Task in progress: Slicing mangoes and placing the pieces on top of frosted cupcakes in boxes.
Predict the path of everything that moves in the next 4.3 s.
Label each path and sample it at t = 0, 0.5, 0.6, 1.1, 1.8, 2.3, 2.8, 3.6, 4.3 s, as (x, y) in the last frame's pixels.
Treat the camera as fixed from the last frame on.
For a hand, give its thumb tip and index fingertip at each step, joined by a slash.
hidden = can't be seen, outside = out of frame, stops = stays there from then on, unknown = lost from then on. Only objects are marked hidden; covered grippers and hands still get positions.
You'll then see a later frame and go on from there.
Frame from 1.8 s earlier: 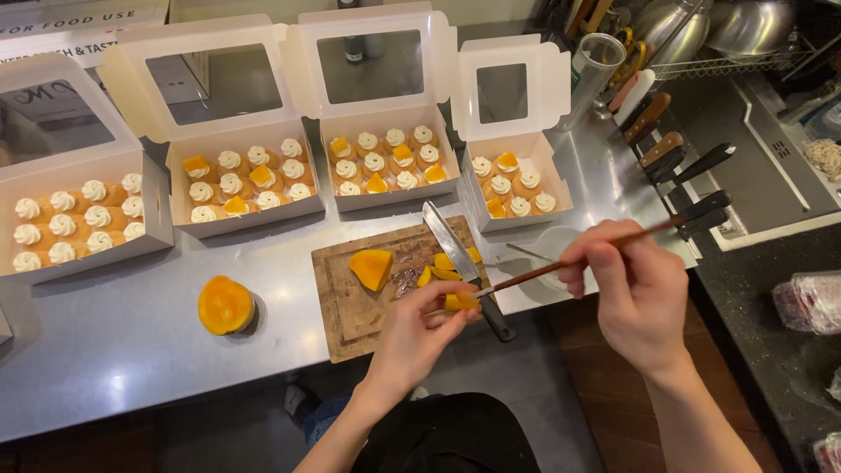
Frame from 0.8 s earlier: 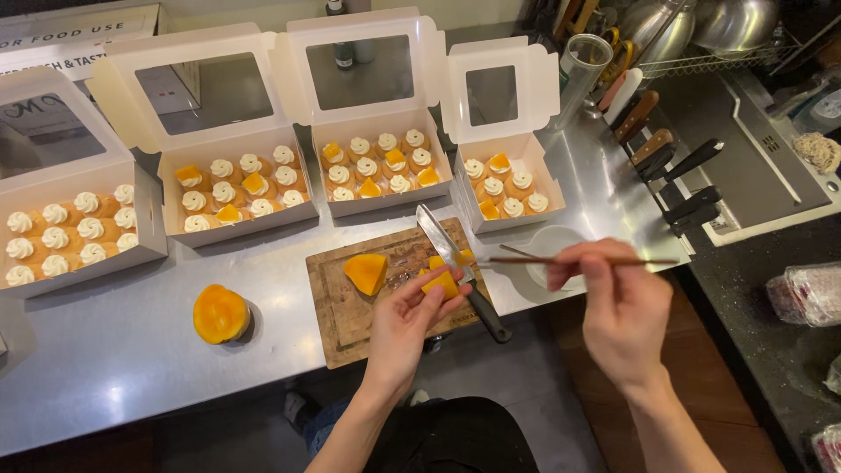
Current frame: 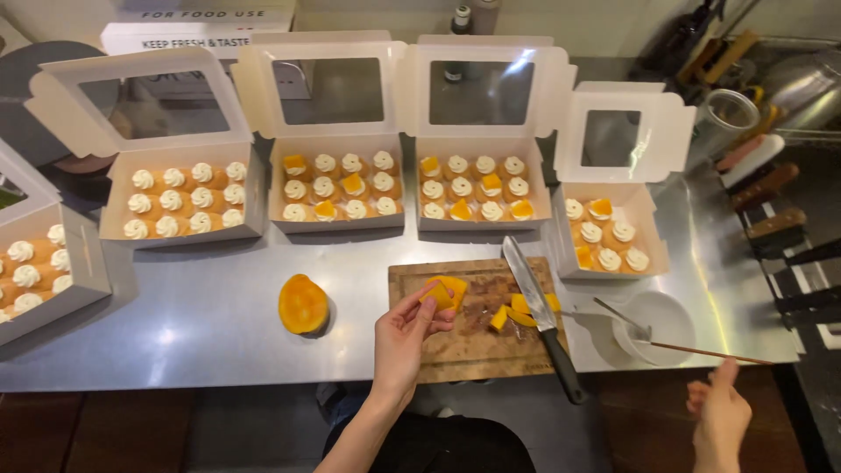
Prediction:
thin wooden-handled brush: (703, 352) (703, 352) (703, 352) (703, 352) (703, 352) (703, 352) (703, 352) (681, 349) (648, 383)
small mango piece: (438, 297) (350, 223) (348, 199) (372, 175) (386, 205) stops
small mango piece: hidden hidden hidden (491, 309) (491, 309) (491, 309) (502, 317) (528, 338) (525, 326)
left hand: (431, 299)/(434, 281) (347, 230)/(354, 214) (343, 210)/(348, 195) (368, 181)/(371, 174) (379, 205)/(381, 204) (375, 196)/(376, 194) (504, 330)/(491, 301) (532, 356)/(527, 314) (508, 329)/(519, 310)
right hand: (731, 356)/(704, 372) (355, 228)/(348, 204) (346, 208)/(341, 183) (368, 181)/(371, 168) (390, 209)/(388, 202) (380, 192)/(383, 180) (706, 356)/(688, 374) (709, 339)/(682, 344) (660, 389)/(636, 371)

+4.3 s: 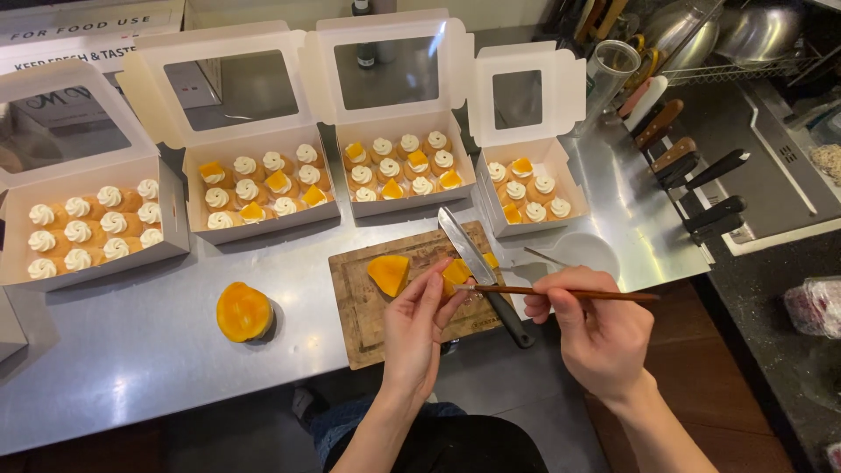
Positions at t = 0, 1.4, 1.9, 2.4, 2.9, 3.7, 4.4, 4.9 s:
thin wooden-handled brush: (559, 292) (635, 274) (635, 274) (635, 274) (635, 274) (635, 274) (635, 274) (621, 269)
small mango piece: (455, 273) (288, 266) (155, 237) (28, 209) (45, 213) stops
small mango piece: hidden hidden hidden hidden hidden hidden (414, 245) (436, 262)
left hand: (438, 278)/(448, 260) (268, 278)/(275, 260) (132, 236)/(144, 224) outside outside outside (338, 270)/(344, 260) (448, 290)/(446, 281)
right hand: (564, 291)/(546, 283) (664, 272)/(649, 310) (142, 241)/(120, 222) (6, 208)/outside (35, 212)/(22, 203) (20, 200)/(15, 189) (613, 311)/(632, 334) (636, 252)/(638, 257)

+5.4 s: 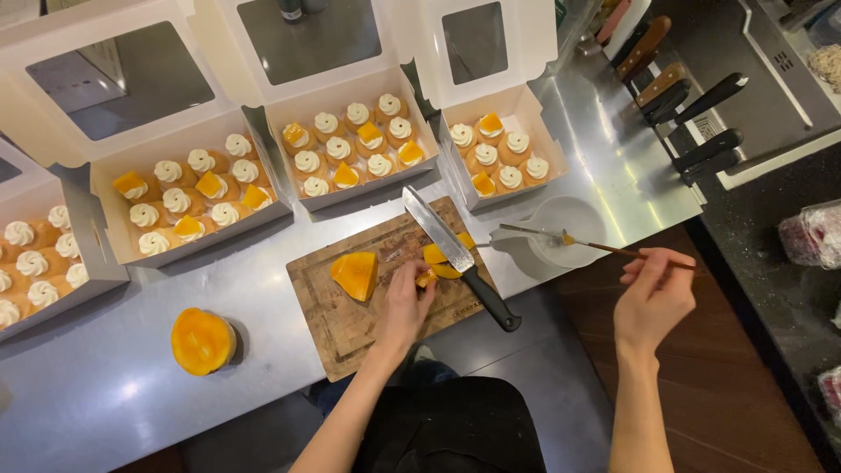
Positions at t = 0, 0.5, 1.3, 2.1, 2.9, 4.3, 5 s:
thin wooden-handled brush: (624, 252) (519, 253) (535, 254) (614, 246) hidden (627, 240) (627, 240)
small mango piece: (426, 277) (443, 310) (441, 328) (219, 317) outside (3, 309) (3, 309)
mango wedge: (355, 273) (355, 273) (355, 273) (355, 273) (355, 273) (355, 273) (394, 276)
left hand: (432, 284)/(427, 275) (460, 315)/(457, 285) (462, 337)/(460, 300) (230, 325)/(225, 296) outside (228, 333)/(185, 304) (403, 303)/(382, 257)
right hand: (659, 249)/(643, 255) (533, 232)/(520, 250) (541, 227)/(533, 252) (623, 216)/(609, 260) outside (396, 304)/(413, 290) (481, 306)/(487, 280)

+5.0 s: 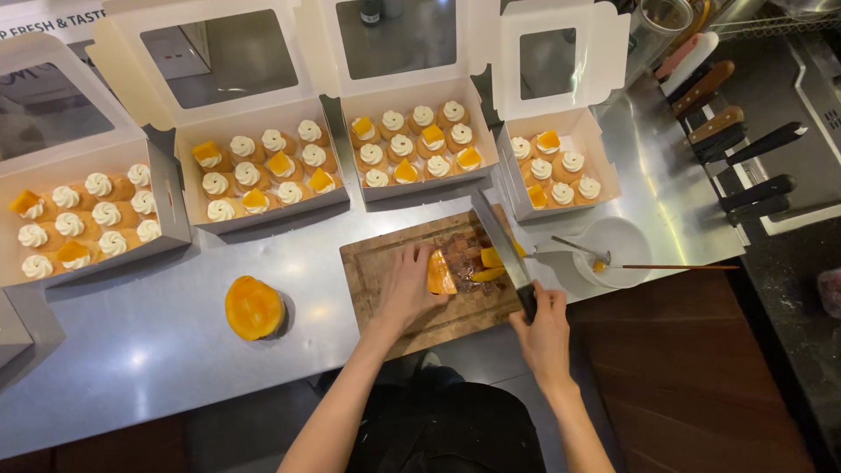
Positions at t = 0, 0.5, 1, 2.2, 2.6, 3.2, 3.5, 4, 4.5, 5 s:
black-handled kitchen knife: (513, 263) (465, 314) (447, 297) (521, 274) (444, 325) (452, 313) (454, 303) (442, 294) (451, 269) (492, 253)
mango wedge: (439, 273) (438, 276) (439, 277) (458, 271) (457, 272) (468, 278) (474, 282) (479, 307) (477, 337) (471, 294)
strip of mango peel: hidden hidden hidden hidden hidden hidden hidden (488, 313) (503, 314) (523, 293)
left hand: (445, 300)/(430, 253) (440, 297)/(423, 262) (438, 297)/(422, 264) (480, 291)/(446, 249) (434, 235)/(456, 247) (435, 249)/(452, 253) (444, 247)/(461, 257) (409, 239)/(471, 276) (426, 262)/(498, 298) (486, 303)/(481, 272)
right hand: (522, 313)/(531, 289) (480, 355)/(496, 355) (458, 332)/(477, 332) (526, 322)/(513, 338) (498, 356)/(490, 303) (511, 350)/(497, 302) (518, 344)/(503, 295) (518, 338)/(498, 290) (520, 317)/(494, 275) (528, 293)/(511, 275)

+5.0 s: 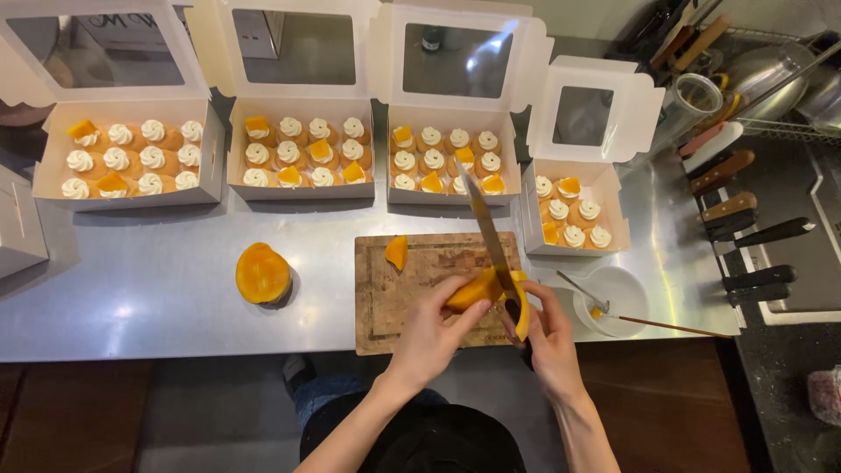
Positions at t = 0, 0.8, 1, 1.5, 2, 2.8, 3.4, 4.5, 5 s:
thin wooden-handled brush: (670, 327) (670, 327) (670, 327) (670, 327) (670, 327) (670, 327) (670, 327) (634, 344) (641, 345)
black-handled kitchen knife: (499, 263) (478, 304) (471, 318) (477, 329) (472, 328) (490, 275) (500, 283) stops
mango wedge: (473, 292) (444, 281) (445, 280) (443, 282) (438, 282) (437, 284) (486, 319) (506, 318) (509, 325)
strip of mango peel: (522, 305) (492, 284) stops
left hand: (486, 303)/(486, 276) (446, 295)/(442, 274) (441, 297)/(437, 277) (439, 296)/(442, 279) (443, 295)/(443, 275) (429, 281)/(435, 264) (480, 295)/(505, 293) (516, 330)/(518, 306) (524, 340)/(523, 318)
right hand: (526, 306)/(513, 288) (503, 335)/(503, 356) (499, 357)/(490, 378) (496, 362)/(502, 390) (494, 361)/(492, 390) (495, 307)/(506, 291) (507, 345)/(510, 320) (683, 350)/(628, 348) (673, 342)/(625, 341)

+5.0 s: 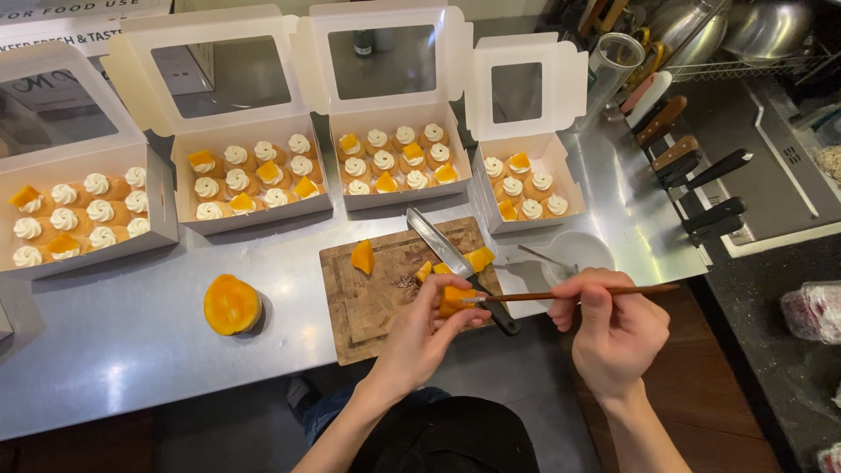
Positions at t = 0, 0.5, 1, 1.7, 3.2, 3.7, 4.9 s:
thin wooden-handled brush: (572, 293) (565, 272) (572, 300) (540, 279) (612, 265) stops
black-handled kitchen knife: (460, 267) (460, 267) (460, 267) (460, 267) (460, 267) (457, 264) (440, 316)
mango wedge: (456, 301) (461, 307) (440, 294) (385, 272) (397, 278) (399, 278) (375, 271)
left hand: (472, 312)/(470, 292) (474, 321)/(472, 286) (424, 285)/(446, 266) (428, 276)/(441, 278) (405, 286)/(403, 260) (402, 289)/(400, 271) (381, 277)/(371, 263)
right hand: (592, 283)/(559, 293) (598, 243)/(567, 270) (611, 287)/(576, 295) (570, 273)/(538, 282) (627, 273)/(607, 315) (480, 313)/(482, 282) (467, 359)/(476, 364)

